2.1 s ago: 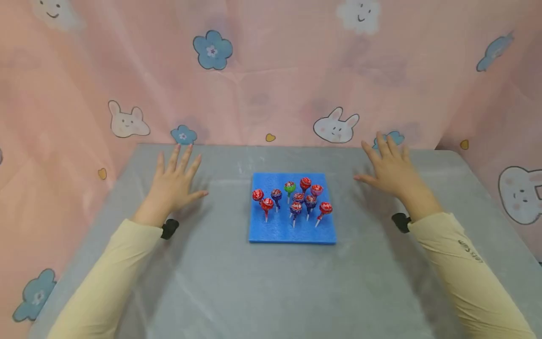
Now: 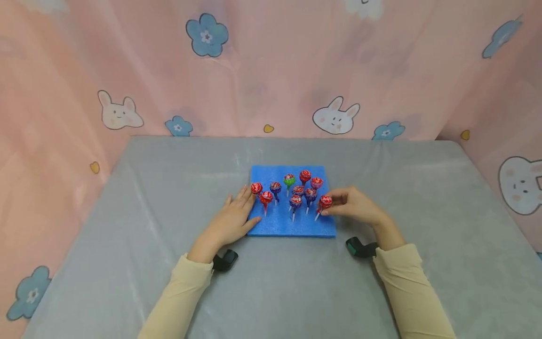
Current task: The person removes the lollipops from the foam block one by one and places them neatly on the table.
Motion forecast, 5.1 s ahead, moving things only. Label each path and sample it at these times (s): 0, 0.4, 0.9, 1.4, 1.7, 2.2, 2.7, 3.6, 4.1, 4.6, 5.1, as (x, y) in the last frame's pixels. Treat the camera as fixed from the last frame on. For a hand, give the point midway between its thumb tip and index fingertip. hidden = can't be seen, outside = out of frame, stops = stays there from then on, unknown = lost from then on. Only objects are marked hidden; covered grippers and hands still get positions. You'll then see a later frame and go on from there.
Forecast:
red lollipop: (325, 202) (325, 203) (326, 199) (336, 188) (343, 179) (342, 171) (339, 174) stops
right hand: (328, 210) (328, 208) (329, 206) (336, 196) (344, 189) (345, 182) (345, 183) (347, 183) (353, 185) (351, 178) (331, 180)

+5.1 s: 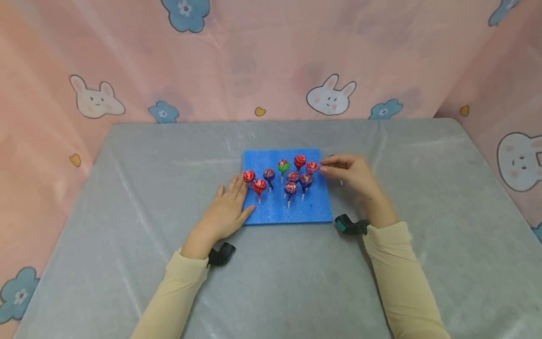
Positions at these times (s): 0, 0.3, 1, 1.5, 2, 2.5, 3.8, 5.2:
pink lollipop: (312, 169) (312, 169) (311, 170) (310, 170) (312, 169) (313, 165) (358, 148) (345, 160)
right hand: (327, 166) (320, 172) (318, 182) (318, 180) (319, 179) (317, 178) (357, 160) (352, 169)

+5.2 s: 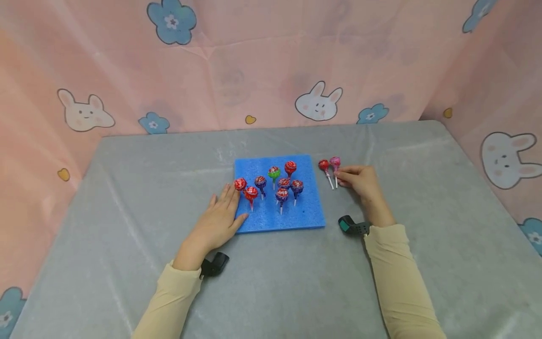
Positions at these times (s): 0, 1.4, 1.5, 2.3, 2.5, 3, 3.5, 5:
right hand: (343, 173) (344, 176) (343, 177) (336, 171) (325, 175) (311, 185) (307, 188) (305, 191)

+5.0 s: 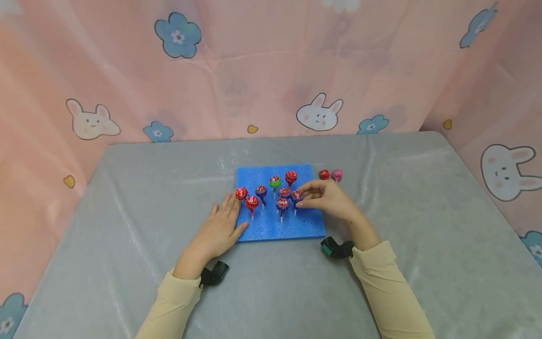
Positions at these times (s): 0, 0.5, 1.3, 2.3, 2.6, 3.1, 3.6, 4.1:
purple lollipop: (296, 197) (297, 195) (303, 188) (318, 177) (330, 173) (339, 171) (347, 171) (348, 172)
right hand: (305, 200) (305, 198) (311, 189) (325, 179) (337, 175) (346, 173) (353, 172) (357, 173)

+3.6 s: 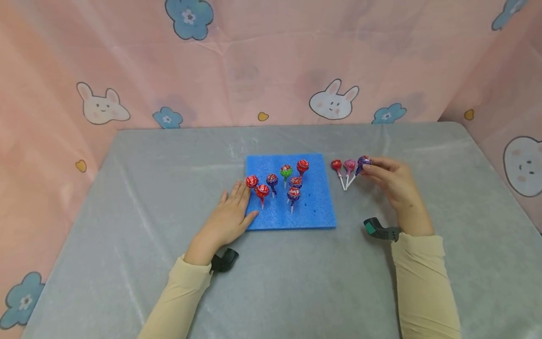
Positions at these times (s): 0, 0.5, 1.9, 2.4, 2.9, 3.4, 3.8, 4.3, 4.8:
right hand: (368, 164) (372, 165) (368, 168) (373, 169) (362, 160) (325, 163) (315, 166) (311, 168) (311, 169)

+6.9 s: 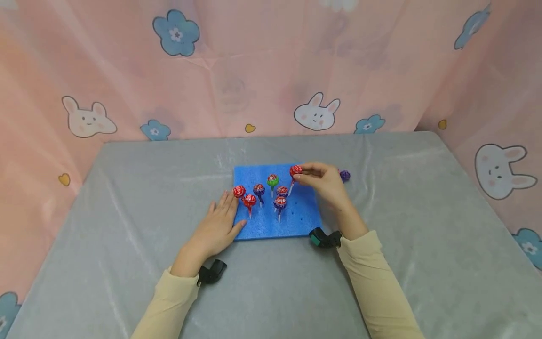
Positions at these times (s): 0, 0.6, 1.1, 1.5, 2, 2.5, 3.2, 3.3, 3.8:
red lollipop: (296, 172) (312, 166) (332, 162) (355, 173) (353, 180) stops
right hand: (304, 173) (320, 166) (339, 162) (361, 171) (361, 180) stops

